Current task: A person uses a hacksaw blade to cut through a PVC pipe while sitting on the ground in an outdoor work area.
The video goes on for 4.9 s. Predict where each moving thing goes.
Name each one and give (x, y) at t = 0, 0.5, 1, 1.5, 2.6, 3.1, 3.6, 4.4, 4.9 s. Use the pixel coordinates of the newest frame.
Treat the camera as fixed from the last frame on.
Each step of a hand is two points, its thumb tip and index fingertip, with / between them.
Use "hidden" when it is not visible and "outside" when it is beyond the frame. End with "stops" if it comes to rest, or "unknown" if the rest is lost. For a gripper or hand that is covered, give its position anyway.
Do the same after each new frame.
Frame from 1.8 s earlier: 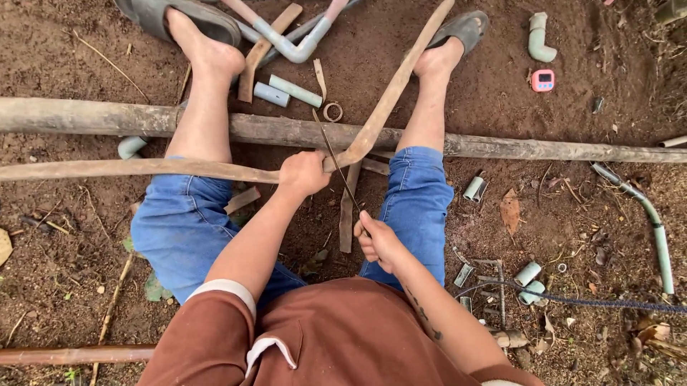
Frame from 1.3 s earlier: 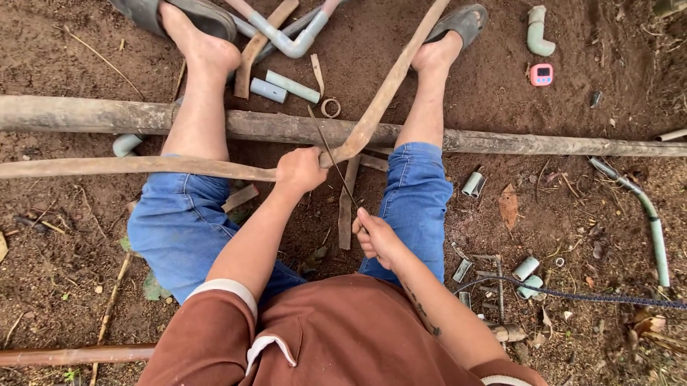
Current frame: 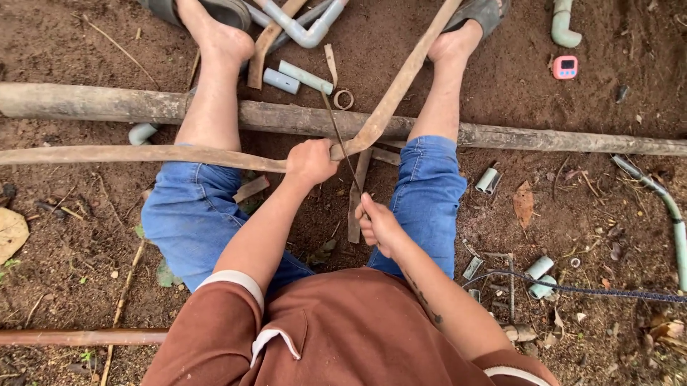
hacksaw blade: (345, 153) (347, 159) (343, 151) (348, 160) (350, 165) (351, 165) (349, 155) (342, 139) (342, 142)
right hand: (366, 195)/(358, 217) (373, 209)/(365, 231) (366, 195)/(358, 217) (373, 209)/(364, 232) (374, 210)/(365, 233) (373, 211)/(365, 234) (369, 202)/(360, 226) (362, 186)/(352, 208) (364, 189)/(356, 212)

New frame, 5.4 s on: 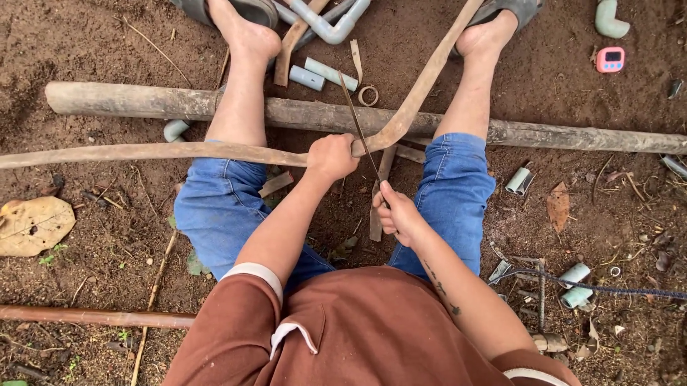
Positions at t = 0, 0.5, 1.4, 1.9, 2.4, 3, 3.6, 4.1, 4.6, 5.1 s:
hacksaw blade: (361, 135) (360, 126) (364, 146) (367, 157) (370, 156) (367, 141) stops
right hand: (385, 182)/(376, 205) (382, 175)/(372, 198) (386, 192)/(376, 215) (388, 205)/(379, 227) (391, 202)/(382, 225) (386, 185)/(377, 209) (387, 181)/(378, 205) (387, 184)/(378, 208) (389, 187)/(380, 211) (392, 187)/(382, 212)

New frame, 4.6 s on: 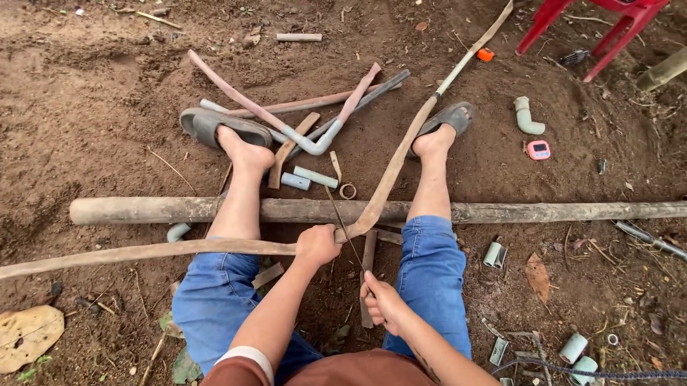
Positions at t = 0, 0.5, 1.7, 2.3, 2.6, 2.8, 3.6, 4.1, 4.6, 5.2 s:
hacksaw blade: (346, 234) (347, 231) (347, 230) (342, 221) (348, 237) (341, 221) (350, 237) (349, 239) (350, 238) (348, 229)
right hand: (370, 272)/(365, 297) (372, 272)/(368, 297) (373, 269)/(368, 293) (366, 259)/(362, 283) (375, 278)/(371, 302) (365, 259)/(361, 284) (377, 274)/(372, 299) (378, 278)/(373, 304) (379, 276)/(373, 301) (372, 266)/(368, 291)

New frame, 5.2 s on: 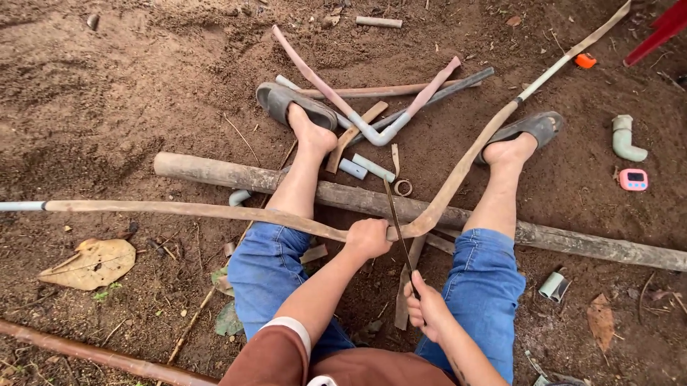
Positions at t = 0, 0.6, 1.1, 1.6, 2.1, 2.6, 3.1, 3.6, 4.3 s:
hacksaw blade: (398, 228) (393, 223) (395, 223) (392, 225) (393, 221) (393, 225) (392, 225) (384, 228) (379, 247)
long bent tan PVC pipe: (405, 231) (400, 231) (401, 229) (399, 231) (401, 230) (401, 231) (400, 231) (392, 235) (382, 234)
left hand: (384, 240)/(379, 236) (384, 238)/(379, 233) (387, 234)/(381, 229) (386, 237)/(380, 229) (386, 238)/(381, 230) (387, 240)/(381, 231) (383, 240)/(379, 232) (373, 243)/(370, 237) (364, 237)/(358, 244)
right hand: (417, 271)/(407, 295) (410, 269)/(402, 292) (413, 269)/(405, 292) (412, 271)/(403, 294) (412, 268)/(403, 290) (411, 270)/(403, 294) (409, 270)/(401, 293) (405, 273)/(399, 297) (406, 289)/(402, 314)

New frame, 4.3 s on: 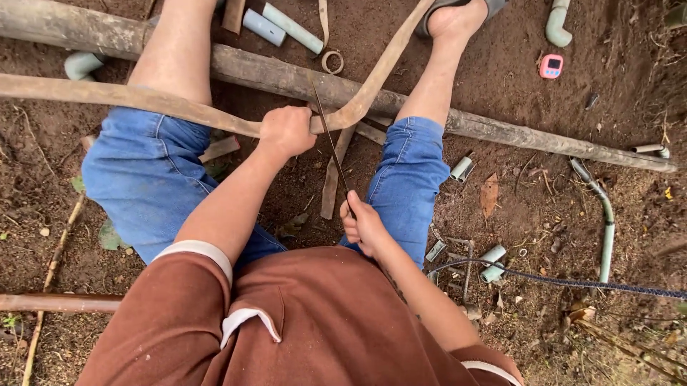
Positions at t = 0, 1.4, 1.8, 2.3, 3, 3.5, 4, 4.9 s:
hacksaw blade: (328, 137) (337, 128) (336, 116) (337, 123) (332, 128) (334, 129) (332, 126) (333, 133)
left hand: (311, 121)/(302, 128) (318, 129)/(312, 121) (321, 129)/(315, 121) (320, 133)/(315, 124) (318, 129)/(310, 129) stops

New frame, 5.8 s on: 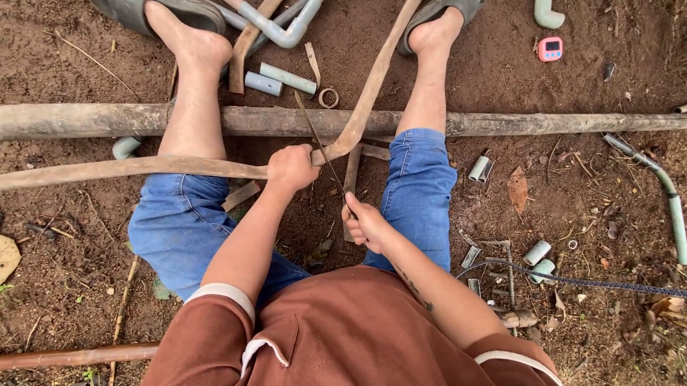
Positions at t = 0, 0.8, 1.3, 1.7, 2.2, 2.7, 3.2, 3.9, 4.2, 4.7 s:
hacksaw blade: (321, 147) (324, 147) (331, 160) (332, 166) (329, 167) (320, 152) (318, 150) (315, 162) (325, 149) (321, 159)
right hand: (349, 193)/(345, 219) (350, 190)/(346, 215) (356, 205)/(353, 231) (361, 208)/(358, 233) (357, 209)/(353, 233) (350, 199)/(345, 223) (341, 196)/(334, 211) (349, 218)/(352, 212) (356, 215)/(357, 205) (352, 222)/(353, 209)

